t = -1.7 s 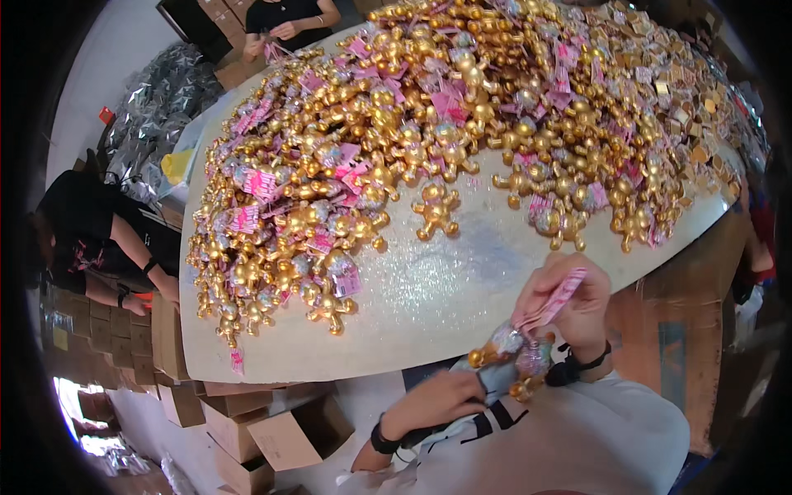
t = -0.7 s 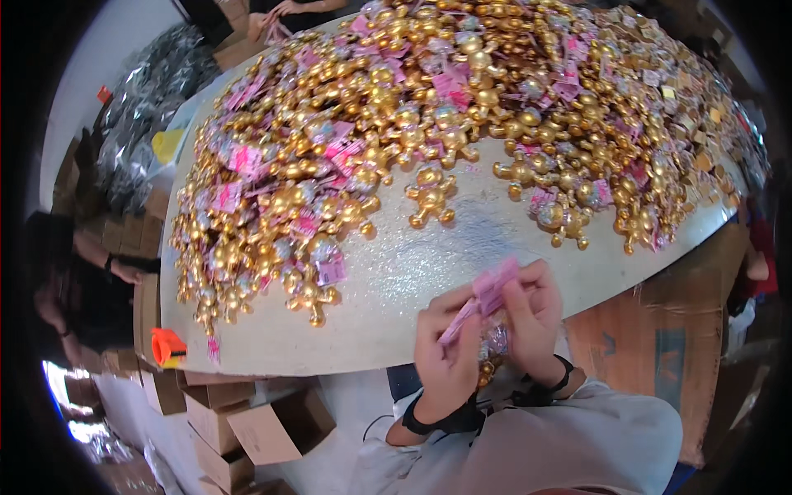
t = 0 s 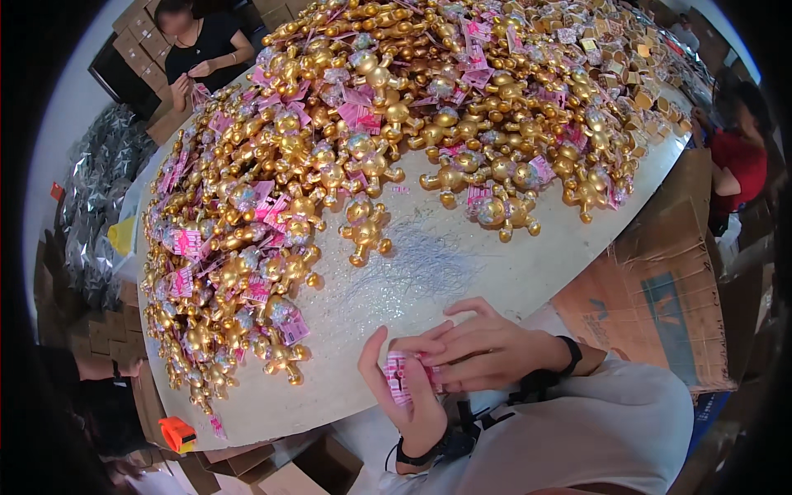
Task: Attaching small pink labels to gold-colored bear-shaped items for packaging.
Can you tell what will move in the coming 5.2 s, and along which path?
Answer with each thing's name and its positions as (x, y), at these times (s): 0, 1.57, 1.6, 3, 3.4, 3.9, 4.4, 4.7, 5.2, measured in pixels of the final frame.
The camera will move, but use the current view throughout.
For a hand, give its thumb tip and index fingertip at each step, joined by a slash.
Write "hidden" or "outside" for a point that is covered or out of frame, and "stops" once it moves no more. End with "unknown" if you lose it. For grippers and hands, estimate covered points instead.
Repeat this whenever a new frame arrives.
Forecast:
bunch of gold bears with pink labels: (408, 377) (441, 378) (441, 379) (437, 392) (441, 394) (443, 388) (458, 409) (451, 402) (436, 393)
gold bear with pink label: (511, 171) (541, 178) (540, 184) (461, 336) (464, 338) (466, 338) hidden hidden hidden
gold bear with pink label: (509, 212) (509, 212) (509, 212) (509, 212) (509, 212) (497, 243) hidden hidden hidden
left hand: (420, 359)/(369, 329) (442, 352)/(456, 341) (440, 349)/(453, 331) (415, 403)/(442, 393) (423, 387)/(458, 384) (444, 379)/(459, 386) (491, 464)/(477, 396) (478, 410)/(456, 378) (462, 401)/(446, 388)
right hand: (456, 388)/(442, 382) (568, 172)/(566, 159) (572, 172)/(568, 161) (495, 204)/(485, 191) (517, 162)/(515, 156) (479, 198)/(486, 181) (524, 446)/(512, 439) (370, 210)/(365, 208) (364, 99)/(358, 89)

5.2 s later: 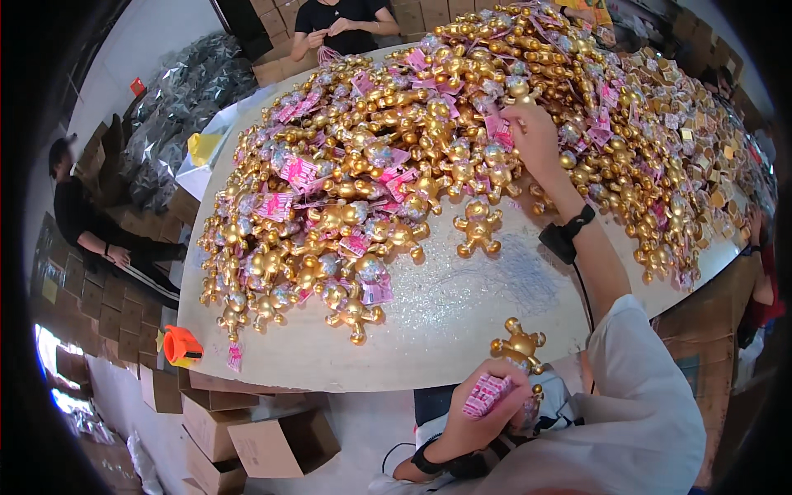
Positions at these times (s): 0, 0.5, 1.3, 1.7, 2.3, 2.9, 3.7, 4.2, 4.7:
bunch of gold bears with pink labels: (505, 384) (514, 393) (477, 399) (482, 422) (465, 426) (449, 417) (491, 415) (491, 416) (490, 409)
gold bear with pink label: (500, 139) (498, 125) (567, 416) hidden hidden hidden hidden hidden hidden
gold bear with pink label: (400, 236) (400, 236) (400, 236) (400, 236) (400, 236) (503, 293) hidden hidden hidden
left hand: (523, 398)/(517, 380) (540, 411)/(530, 400) (467, 395)/(483, 399) (498, 429)/(497, 392) (475, 413)/(478, 403) (456, 407)/(432, 394) (511, 412)/(499, 397) (524, 412)/(505, 394) (519, 411)/(498, 382)
right hand: (509, 117)/(507, 107) (480, 122)/(503, 106) (626, 382)/(611, 390) (505, 415)/(498, 405) (396, 295)/(395, 282) (473, 181)/(452, 191) (519, 400)/(509, 393) (517, 420)/(504, 424) (511, 422)/(500, 412)

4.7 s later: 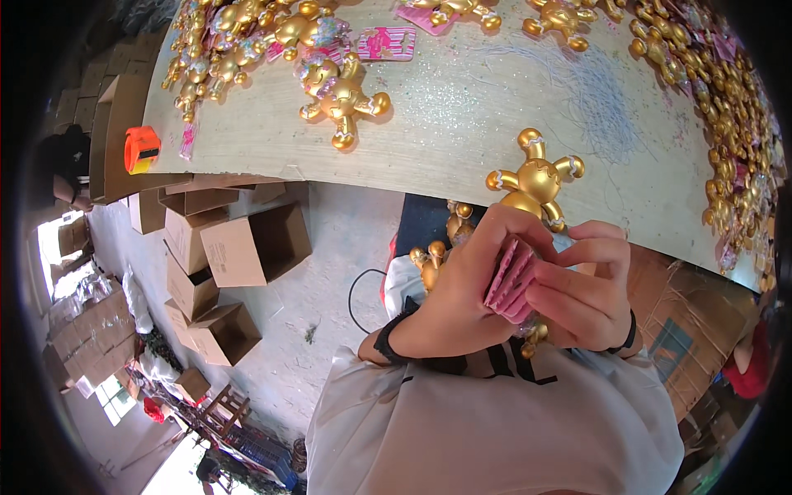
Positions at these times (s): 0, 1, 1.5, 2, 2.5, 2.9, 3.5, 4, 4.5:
bunch of gold bears with pink labels: (510, 272) (504, 260) (498, 257) (527, 275) (537, 279) (540, 274) (534, 254) (531, 253) (526, 256)
thin white string: hidden hidden hidden hidden (615, 231) (633, 224) (555, 207) (557, 206) (544, 224)
left hand: (545, 293)/(539, 235) (523, 271)/(529, 215) (527, 287)/(532, 246) (517, 231)/(504, 279) (516, 184)/(557, 245) (525, 191)/(572, 225) (557, 220)/(567, 238) (558, 238)/(557, 247) (551, 252)/(565, 232)
right hand: (530, 306)/(528, 287) (528, 291)/(508, 258) (502, 333)/(505, 258) (623, 230)/(635, 206) (614, 249)/(615, 245) (646, 234)/(661, 232) (567, 259)/(574, 257) (553, 240)/(546, 204) (554, 237)/(560, 227)

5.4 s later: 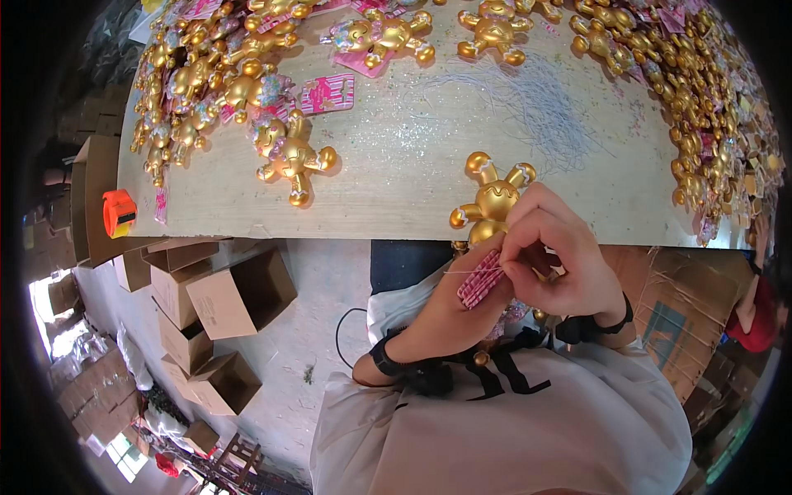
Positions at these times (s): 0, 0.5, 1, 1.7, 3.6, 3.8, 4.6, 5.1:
thin white string: (473, 271) (521, 289) (504, 271) (512, 267) hidden (601, 265) hidden hidden
left hand: (518, 283)/(527, 248) (444, 223)/(494, 238) (436, 214)/(500, 253) (422, 223)/(494, 246) (468, 268)/(476, 287) (454, 253)/(463, 274) (444, 249)/(453, 265) (450, 248)/(462, 268)
right hand: (510, 268)/(514, 257) (545, 293)/(559, 289) (520, 281)/(531, 282) (517, 276)/(528, 267) (576, 265)/(577, 252) (670, 234)/(671, 236) (555, 281)/(554, 267) (541, 231)/(535, 227)

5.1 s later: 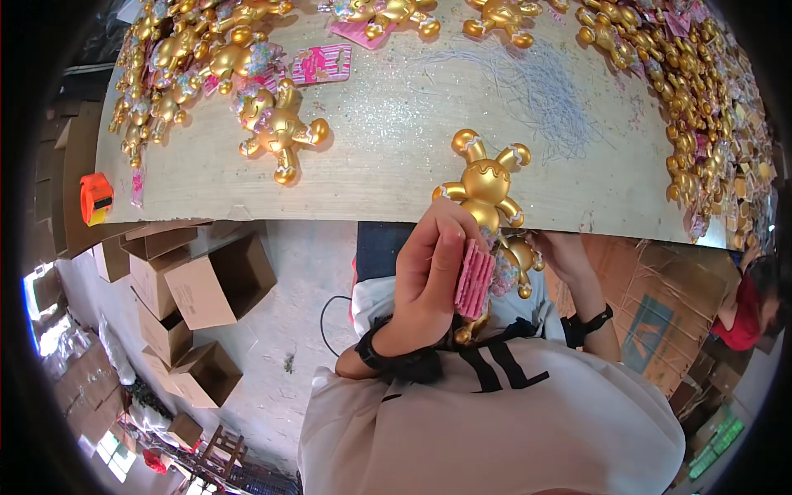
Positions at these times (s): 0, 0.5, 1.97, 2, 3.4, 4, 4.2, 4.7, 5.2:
bunch of gold bears with pink labels: (488, 272) (490, 270) (446, 301) (444, 300) (446, 272) (434, 277) (432, 264) (438, 292) (431, 270)
thin white string: hidden hidden (388, 268) (389, 268) (472, 264) (450, 310) (346, 275) (369, 293) (357, 291)
left hand: (455, 232)/(465, 254) (461, 235)/(472, 259) (383, 256)/(347, 255) (382, 254)/(347, 254) (454, 297)/(432, 300) (416, 359)/(409, 345) (324, 287)/(334, 258) (403, 284)/(389, 277) (334, 287)/(323, 286)
right hand: (535, 219)/(528, 214) (542, 267)/(549, 266) (441, 302)/(423, 311) (438, 299)/(418, 309) (472, 193)/(437, 204) (503, 280)/(490, 309) (431, 349)/(413, 375) (374, 262)/(358, 263) (437, 294)/(410, 287)

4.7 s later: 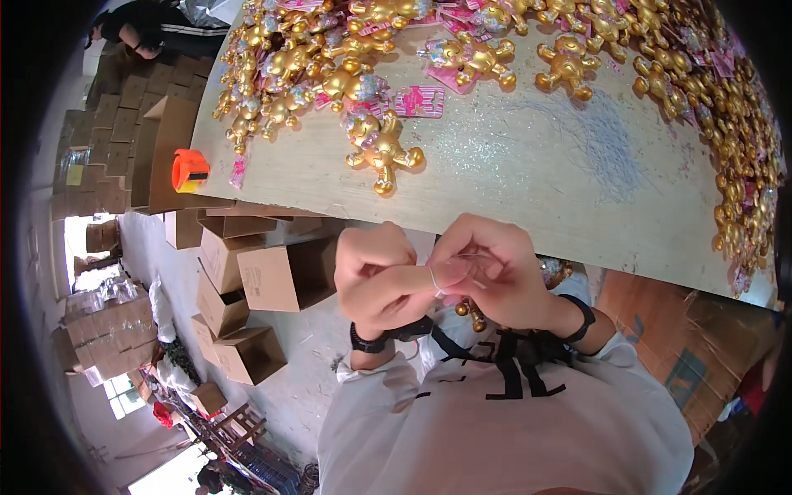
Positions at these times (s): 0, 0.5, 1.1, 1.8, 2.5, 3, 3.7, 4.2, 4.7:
bunch of gold bears with pink labels: (489, 291) (488, 280) (496, 288) (488, 292) (380, 386) (77, 84) hidden hidden hidden
thin white string: (437, 282) (426, 286) (454, 307) hidden hidden hidden hidden hidden hidden
left hand: (463, 281)/(455, 269) (408, 281)/(400, 276) (405, 310)/(393, 309) (333, 389)/(330, 382) outside/(180, 482) unknown
right hand: (445, 261)/(433, 259) (489, 301)/(469, 290) (525, 300)/(515, 304) (515, 316)/(506, 316) (692, 478)/(675, 491) outside (673, 214)/(663, 208) (695, 98)/(693, 103) (673, 125)/(675, 129)

